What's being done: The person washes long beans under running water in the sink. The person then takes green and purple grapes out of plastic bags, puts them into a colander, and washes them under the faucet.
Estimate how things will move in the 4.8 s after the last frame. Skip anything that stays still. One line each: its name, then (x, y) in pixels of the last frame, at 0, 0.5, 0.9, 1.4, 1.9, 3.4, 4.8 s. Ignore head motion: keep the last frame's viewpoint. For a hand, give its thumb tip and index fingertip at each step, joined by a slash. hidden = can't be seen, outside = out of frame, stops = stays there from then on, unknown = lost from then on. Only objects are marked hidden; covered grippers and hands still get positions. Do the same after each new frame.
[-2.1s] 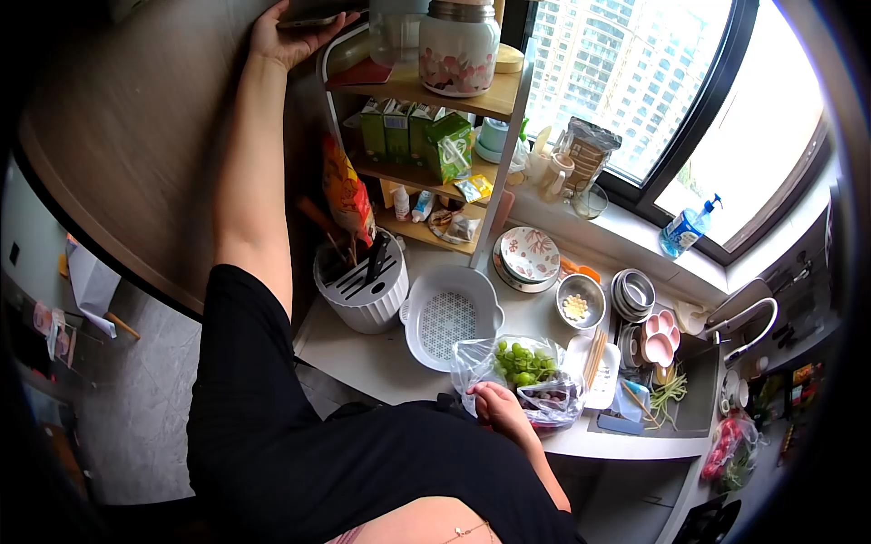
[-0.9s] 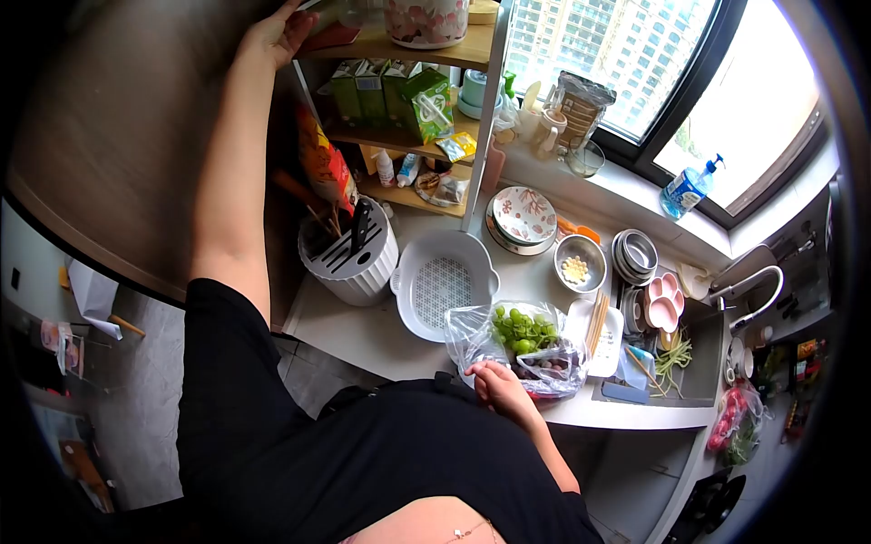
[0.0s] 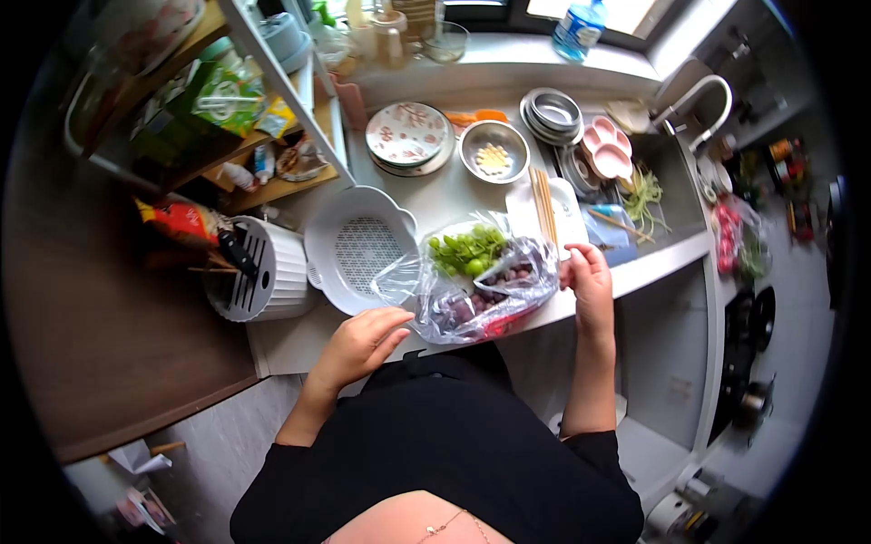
left hand: (405, 332)/(407, 316) (458, 371)/(472, 357) (444, 366)/(455, 351) (611, 382)/(619, 371) (659, 363)/(658, 353) (701, 237)/(697, 230) (692, 233)/(687, 230)
right hand: (575, 251)/(565, 246) (478, 276)/(477, 268) (477, 282)/(477, 260) (629, 346)/(633, 332) (660, 334)/(659, 326) (688, 139)/(691, 126) (675, 137)/(679, 130)

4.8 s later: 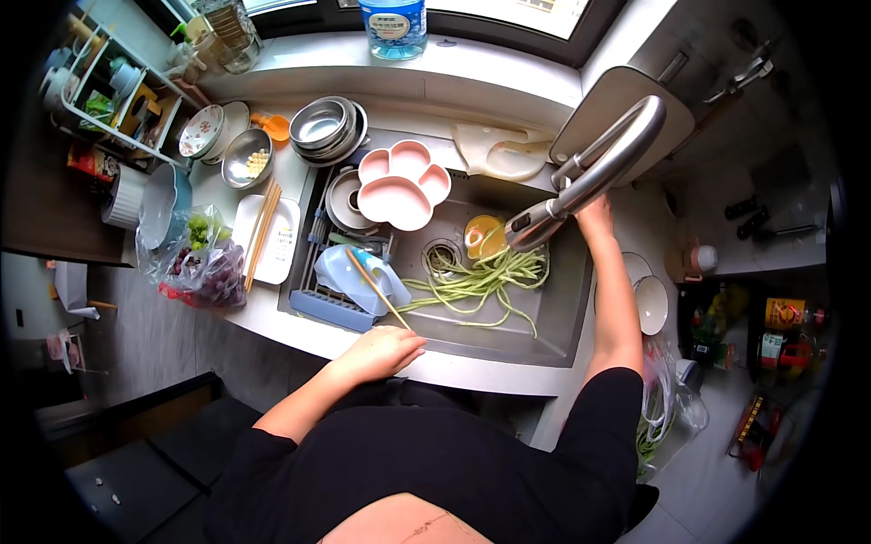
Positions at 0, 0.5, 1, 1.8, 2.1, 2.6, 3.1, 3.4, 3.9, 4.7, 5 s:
bunch of long green beans: (490, 279) (490, 279) (489, 276) (496, 273) (497, 285) (489, 269) (427, 293) (414, 278) (390, 271) (397, 266) (398, 268)
left hand: (421, 353)/(421, 344) (427, 356)/(427, 346) (393, 355)/(393, 345) (373, 353)/(374, 343) (379, 349)/(382, 337) (424, 333)/(428, 316) (412, 298)/(434, 286) (394, 270)/(420, 273) (364, 243)/(397, 250) (377, 242)/(399, 246) (375, 245)/(397, 250)
right hand: (569, 203)/(583, 194) (573, 204)/(583, 191) (467, 271)/(472, 259) (484, 291)/(478, 273) (495, 290)/(498, 285) (478, 285)/(474, 279) (434, 314)/(436, 286) (453, 321)/(454, 303) (444, 302)/(458, 279) (387, 340)/(391, 326) (389, 344)/(395, 334)

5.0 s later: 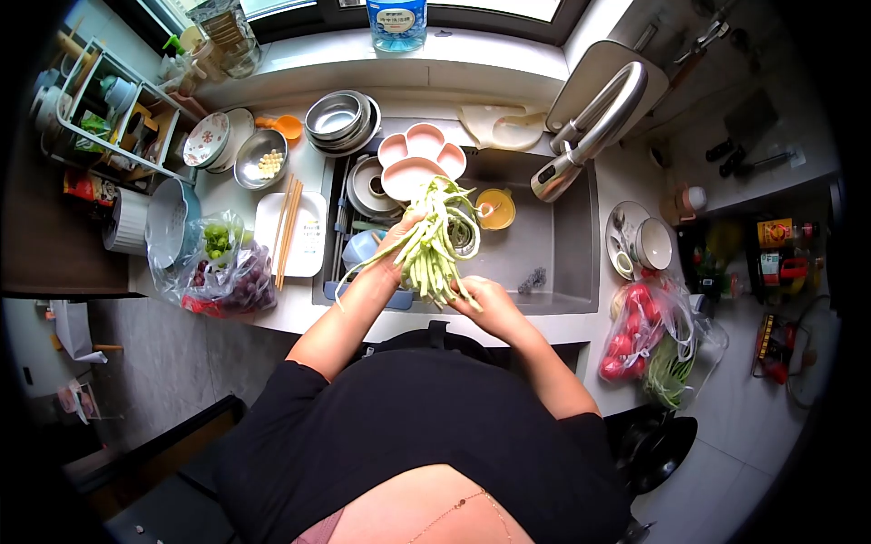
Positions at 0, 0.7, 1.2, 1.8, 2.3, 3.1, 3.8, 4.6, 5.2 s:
bunch of long green beans: (434, 238) (401, 227) (408, 229) (413, 231) (415, 228) (444, 233) (505, 261) (559, 255) (508, 246)
left hand: (423, 210)/(442, 213) (386, 199)/(413, 198) (399, 204)/(418, 205) (402, 205)/(419, 213) (402, 201)/(422, 208) (434, 211)/(451, 213) (510, 248)/(519, 253) (577, 264)/(561, 249) (487, 201)/(482, 209)
right hand: (450, 301)/(452, 291) (452, 284)/(443, 280) (445, 300)/(438, 293) (461, 302)/(448, 285) (462, 297)/(458, 309) (532, 258)/(520, 265) (600, 260)/(589, 262) (574, 276)/(577, 277) (514, 218)/(516, 211)

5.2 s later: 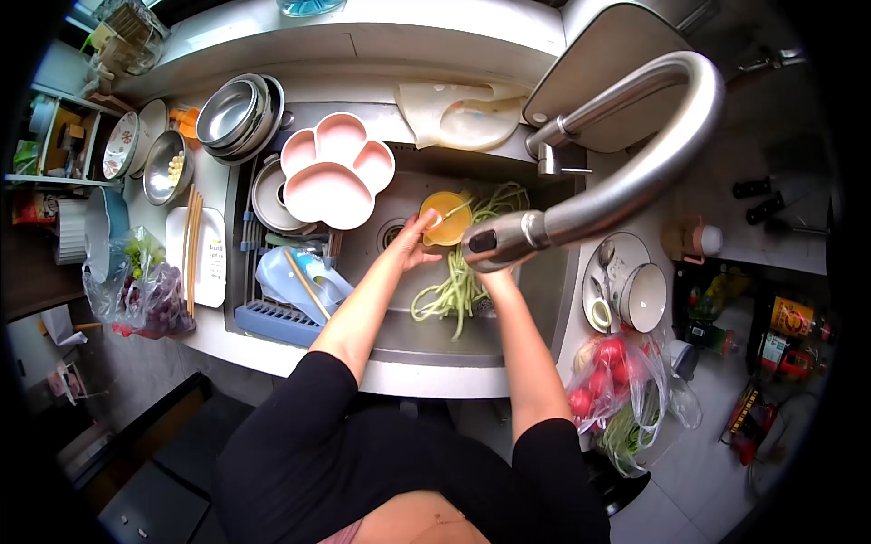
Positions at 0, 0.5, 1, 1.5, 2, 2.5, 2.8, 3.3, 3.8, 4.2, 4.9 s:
bunch of long green beans: (472, 265) (472, 265) (472, 265) (472, 265) (472, 265) (472, 265) (472, 265) (448, 273) (448, 284) (466, 271) (440, 236)
small yellow bowl: (445, 218) (431, 223) (432, 231) (434, 244) (373, 79) stops
small white-handled fork: hidden hidden hidden (434, 264) (379, 89) stops
metal faucet lever: (569, 170) (569, 170) (569, 170) (569, 170) (569, 170) (580, 174) (565, 191) (546, 160) stops
left hand: (431, 213)/(431, 216) (429, 236)/(438, 232) (425, 250)/(437, 250) (420, 268)/(433, 251) (366, 93)/(381, 93) (352, 109)/(335, 114) (452, 249)/(459, 254) (413, 243)/(414, 246) (445, 224)/(451, 229) (437, 185)/(453, 198) (460, 220)/(456, 215)
right hand: (464, 240)/(470, 227) (433, 222)/(447, 202) (404, 233)/(412, 215) (436, 244)/(456, 219) (485, 245)/(493, 232) (590, 179)/(595, 159) (557, 206)/(573, 191) (431, 243)/(447, 242) (447, 287)/(438, 277) (479, 296)/(470, 278) (441, 297)/(449, 286)

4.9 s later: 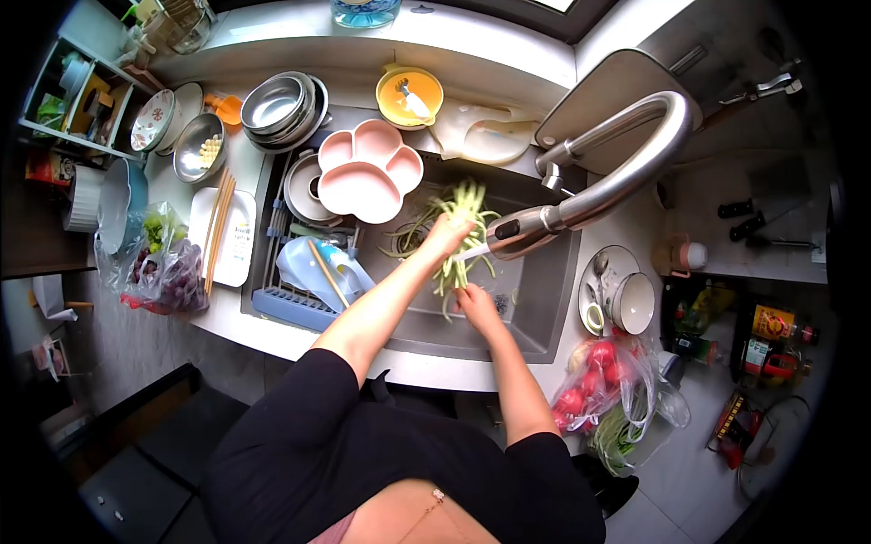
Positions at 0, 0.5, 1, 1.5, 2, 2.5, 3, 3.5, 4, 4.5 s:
bunch of long green beans: (456, 238) (455, 262) (462, 257) (443, 260) (454, 246) (454, 271) (481, 244) (455, 245) (435, 263) (429, 260)
left hand: (475, 224)/(471, 220) (452, 288)/(450, 253) (471, 239)/(470, 247) (437, 276)/(439, 276) (462, 278)/(446, 250) (455, 226)/(460, 231) (427, 197)/(437, 213) (377, 280)/(383, 263) (169, 251)/(173, 243) (161, 270)/(166, 267)
right hand: (452, 294)/(458, 286) (573, 205)/(575, 195) (481, 240)/(473, 239) (484, 204)/(475, 211) (460, 227)/(449, 231) (443, 293)/(452, 265) (496, 249)/(485, 245) (458, 247)/(471, 227) (430, 291)/(442, 279) (443, 287)/(455, 282)

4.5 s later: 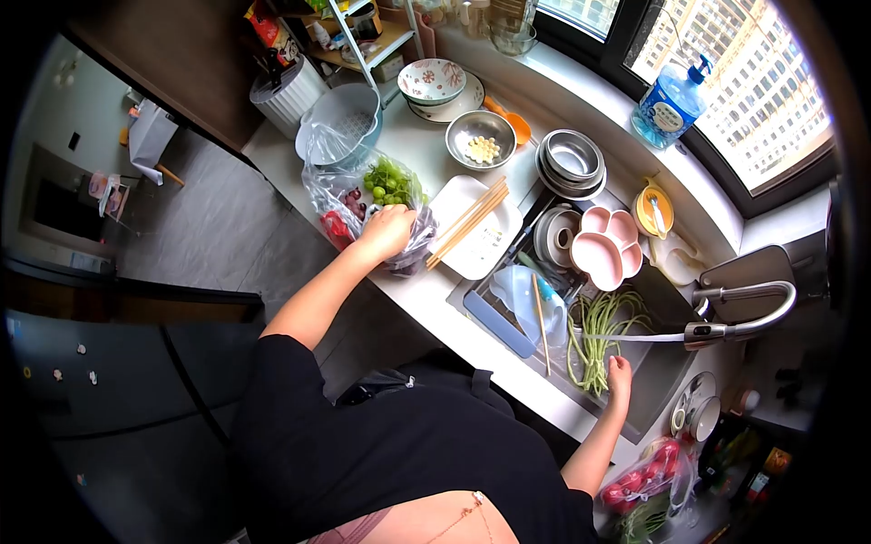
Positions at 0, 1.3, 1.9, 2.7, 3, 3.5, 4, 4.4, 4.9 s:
bunch of green grapes: (391, 184) (324, 137) (630, 322) (636, 330) (639, 321) (630, 325) (637, 342) stops
left hand: (406, 221)/(410, 221) (314, 116)/(324, 117) (644, 293)/(652, 304) (652, 343)/(654, 338) (652, 331)/(650, 327) (668, 347)/(666, 330) (652, 309)/(648, 323) (647, 303)/(643, 307) (641, 310)/(636, 321)
right hand: (611, 356)/(614, 356) (633, 340)/(635, 338) (673, 336)/(663, 317) (653, 336)/(649, 332) (658, 331)/(655, 322) (665, 343)/(659, 324) (669, 337)/(662, 319) (676, 343)/(670, 323) (668, 337)/(661, 319)

